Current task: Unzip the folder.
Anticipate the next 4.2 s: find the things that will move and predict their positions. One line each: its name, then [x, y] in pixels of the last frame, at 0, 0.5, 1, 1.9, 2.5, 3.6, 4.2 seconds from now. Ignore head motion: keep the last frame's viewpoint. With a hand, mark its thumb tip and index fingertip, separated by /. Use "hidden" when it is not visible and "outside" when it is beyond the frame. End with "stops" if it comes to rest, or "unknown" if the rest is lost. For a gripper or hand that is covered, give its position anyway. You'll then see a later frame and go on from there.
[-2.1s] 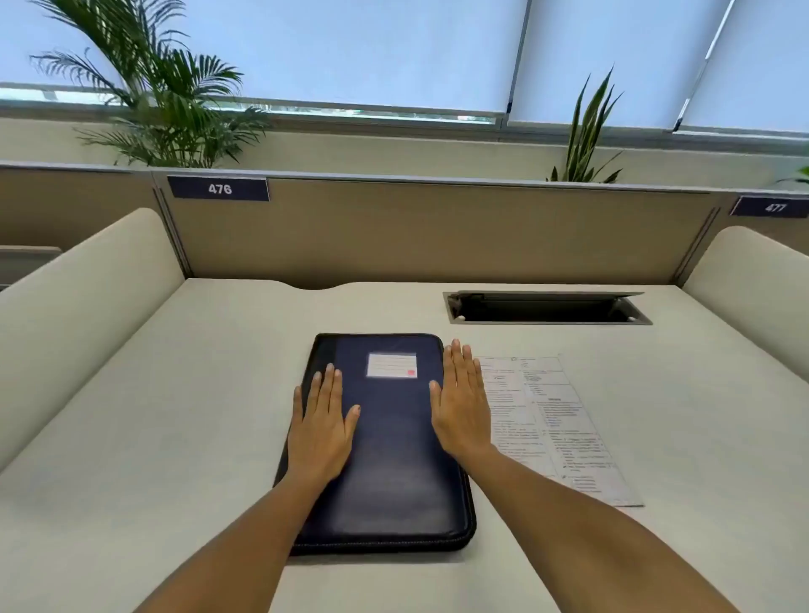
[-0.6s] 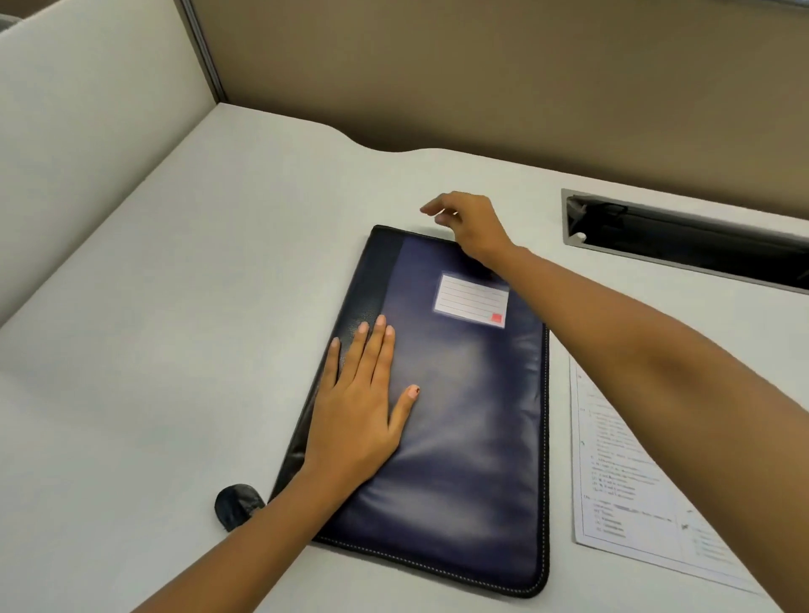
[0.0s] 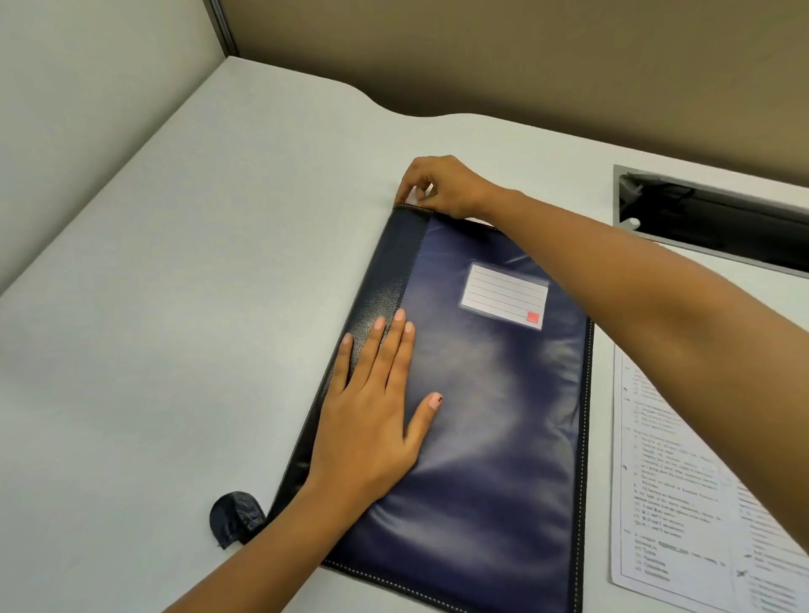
navy zip folder with clear sleeves: [449, 404] [455, 406] [450, 403] [451, 391] [450, 386] [455, 399] [456, 401]
right hand: [423, 204]/[403, 206] [453, 205]/[452, 210] [530, 224]/[531, 227] [609, 331]/[611, 326] [615, 428]/[612, 422] outside outside

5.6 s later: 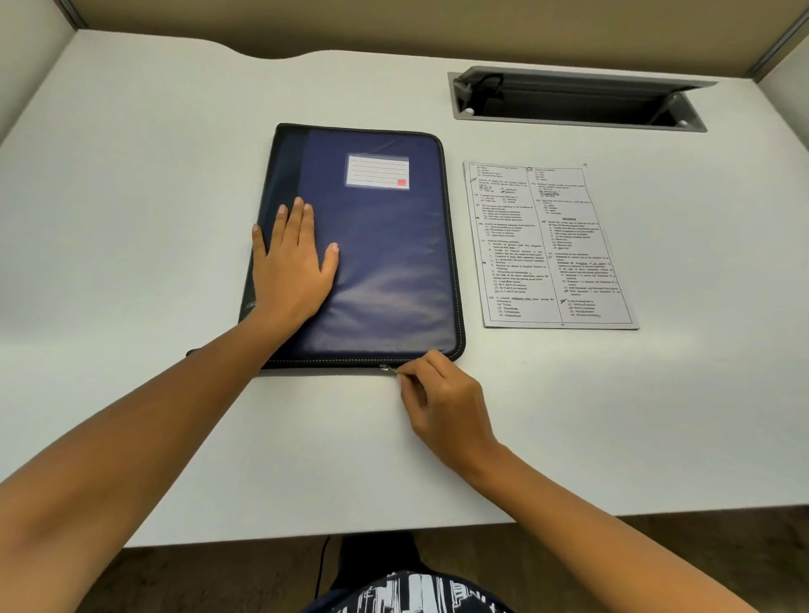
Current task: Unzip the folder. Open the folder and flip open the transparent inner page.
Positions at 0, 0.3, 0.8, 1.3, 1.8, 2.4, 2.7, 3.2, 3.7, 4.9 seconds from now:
navy zip folder with clear sleeves: [356, 243] [356, 241] [358, 243] [359, 243] [356, 244] [355, 248] [350, 251] [353, 251] [351, 251] [247, 260]
left hand: [329, 247]/[302, 208] [285, 302]/[251, 257] [283, 311]/[247, 270] [285, 309]/[251, 272] [330, 361]/[338, 331] [269, 323]/[278, 288] [247, 285]/[245, 320] [242, 273]/[244, 325] [260, 333]/[269, 317] [177, 332]/[224, 348]
right hand: [407, 374]/[406, 373] [393, 380]/[397, 382] [416, 382]/[413, 389] [402, 377]/[401, 385] [410, 376]/[410, 381] [328, 375]/[332, 386] [324, 376]/[327, 392] [245, 401]/[246, 400] [409, 333]/[406, 311] [372, 334]/[351, 300]

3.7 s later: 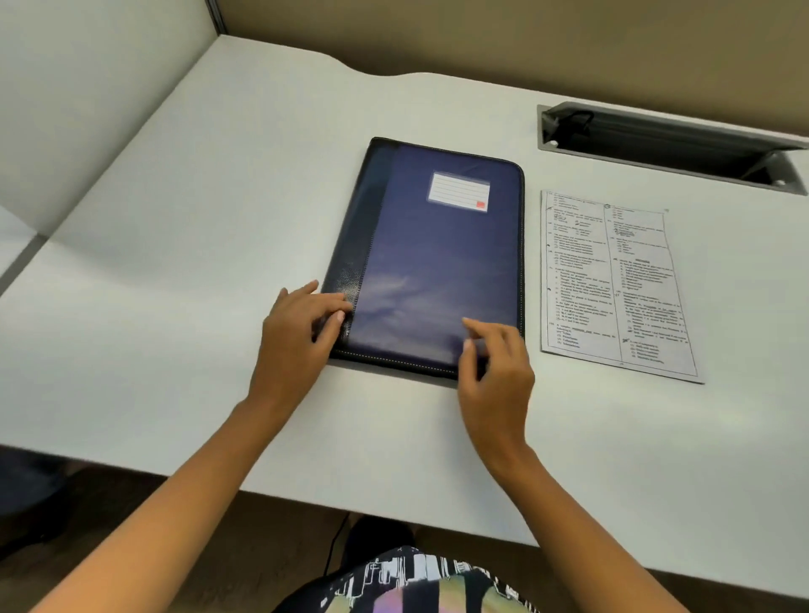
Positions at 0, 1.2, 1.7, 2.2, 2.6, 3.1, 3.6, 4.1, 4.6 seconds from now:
navy zip folder with clear sleeves: [430, 255] [342, 248] [325, 253] [333, 250] [332, 247] [333, 252] [331, 237] [333, 236] [326, 252]
left hand: [336, 316]/[346, 303] [272, 300]/[305, 323] [227, 313]/[245, 324] [279, 289]/[209, 255] [346, 244]/[316, 199] [356, 249]/[337, 208] [401, 214]/[390, 210] [396, 213]/[382, 209] [222, 179]/[205, 160]
right hand: [471, 341]/[472, 320] [438, 335]/[426, 299] [428, 367]/[423, 315] [429, 323]/[421, 300] [470, 215]/[476, 185] [469, 200]/[468, 178] [451, 171]/[464, 161] [451, 211]/[391, 233] [451, 200]/[453, 188]

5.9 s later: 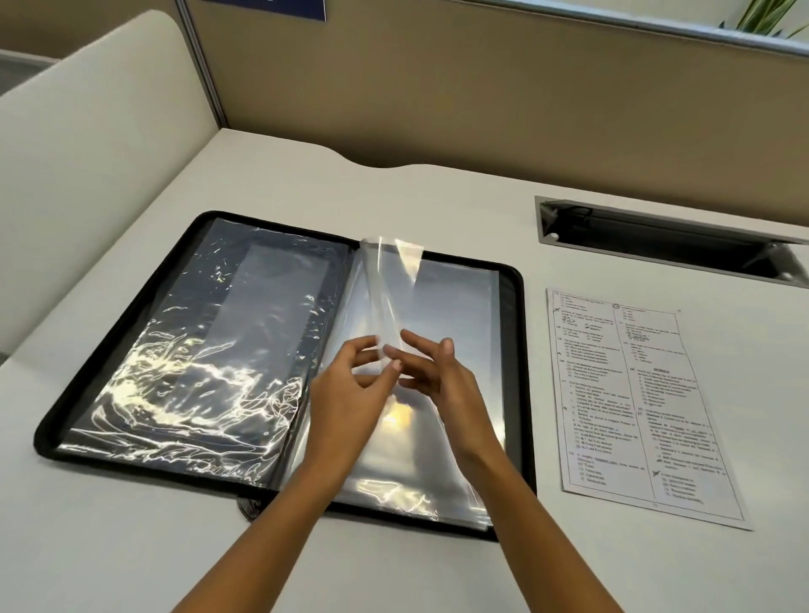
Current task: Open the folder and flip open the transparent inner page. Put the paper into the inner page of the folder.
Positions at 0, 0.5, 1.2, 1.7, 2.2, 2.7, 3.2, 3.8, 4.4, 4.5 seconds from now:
printed paper sheets: [635, 398] [635, 398] [635, 398] [635, 398] [630, 396] [629, 395] [604, 373] [628, 395] [673, 344] [711, 325]
left hand: [391, 358]/[382, 340] [212, 309]/[209, 300] [321, 356]/[295, 321] [378, 365]/[366, 325] [585, 440]/[585, 392] [603, 468]/[584, 412] [600, 471]/[581, 414] [600, 466]/[584, 407] [615, 343]/[619, 334] [643, 328]/[651, 317]
right hand: [444, 341]/[403, 334] [431, 360]/[417, 352] [449, 376]/[483, 341] [560, 394]/[560, 371] [696, 448]/[718, 432] [725, 428]/[720, 442] [687, 379]/[657, 414] [716, 428]/[740, 422] [766, 441]/[781, 428] [780, 430]/[801, 420]

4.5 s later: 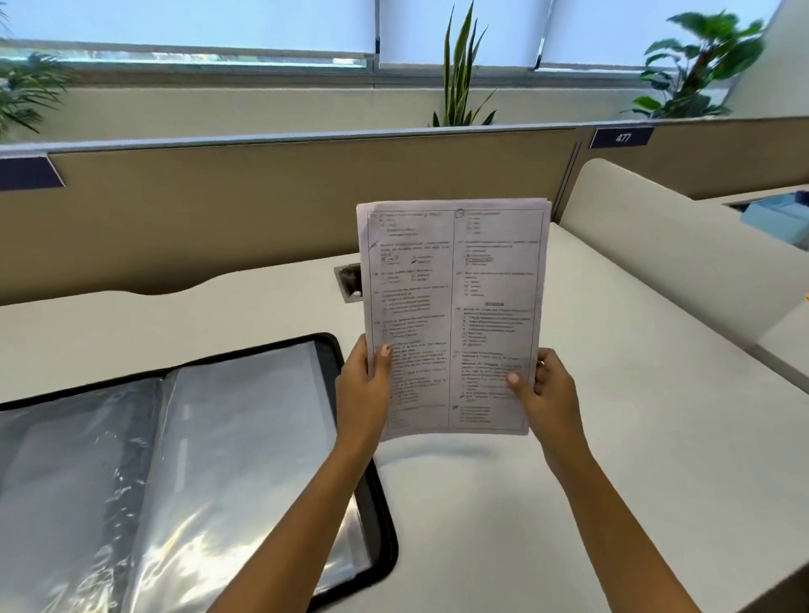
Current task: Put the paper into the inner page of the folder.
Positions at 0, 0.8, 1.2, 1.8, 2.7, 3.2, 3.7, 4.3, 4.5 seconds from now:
navy zip folder with clear sleeves: [149, 487] [149, 487] [149, 487] [149, 487] [149, 487] [149, 487] [143, 486] [138, 471] [135, 466]
printed paper sheets: [453, 320] [474, 347] [484, 351] [418, 334] [261, 299] [277, 282] [282, 276] [284, 261] [263, 260]
left hand: [388, 345]/[393, 334] [403, 360]/[412, 360] [415, 384]/[421, 374] [346, 377]/[357, 385] [157, 369]/[166, 355] [248, 385]/[237, 380] [240, 371]/[238, 370] [231, 350]/[229, 344] [230, 352]/[206, 336]
right hand: [508, 373]/[515, 360] [536, 372]/[530, 370] [539, 387]/[535, 383] [483, 366]/[478, 361] [305, 317]/[308, 303] [312, 304]/[317, 293] [318, 297]/[322, 289] [319, 276]/[320, 267] [303, 267]/[304, 257]

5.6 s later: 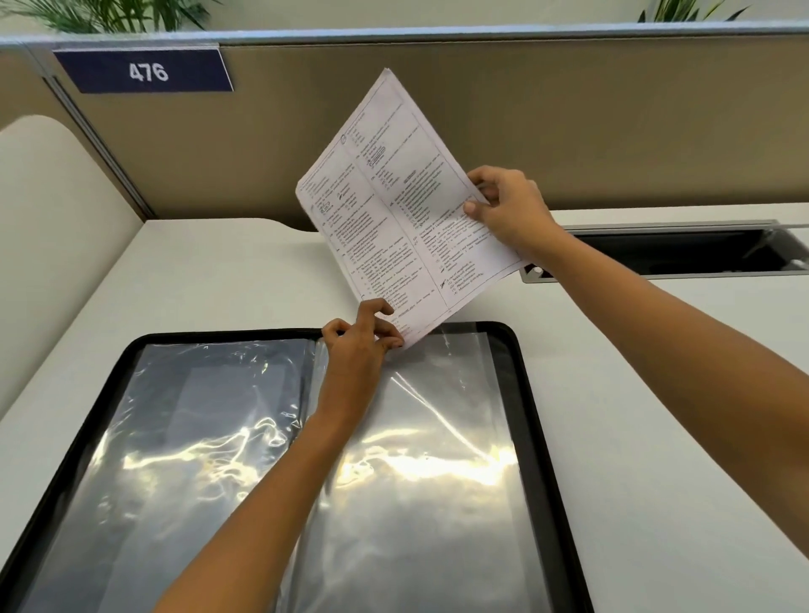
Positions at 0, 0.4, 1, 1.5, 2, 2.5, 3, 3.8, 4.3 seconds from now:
printed paper sheets: [404, 221] [376, 255] [382, 293] [385, 301] stops
left hand: [391, 333]/[389, 311] [396, 328]/[396, 308] [412, 331]/[419, 335] [417, 332]/[419, 336] [423, 333]/[425, 336] [431, 337]/[432, 339] [433, 339]/[434, 341] [435, 340]/[436, 342] [441, 337]/[441, 341]
right hand: [466, 202]/[460, 187] [427, 236]/[426, 220] [454, 299]/[448, 291] [453, 325]/[459, 315] [452, 322]/[458, 314] [452, 303]/[454, 301] [448, 308]/[453, 302] [455, 314]/[462, 311] [459, 328]/[463, 325]

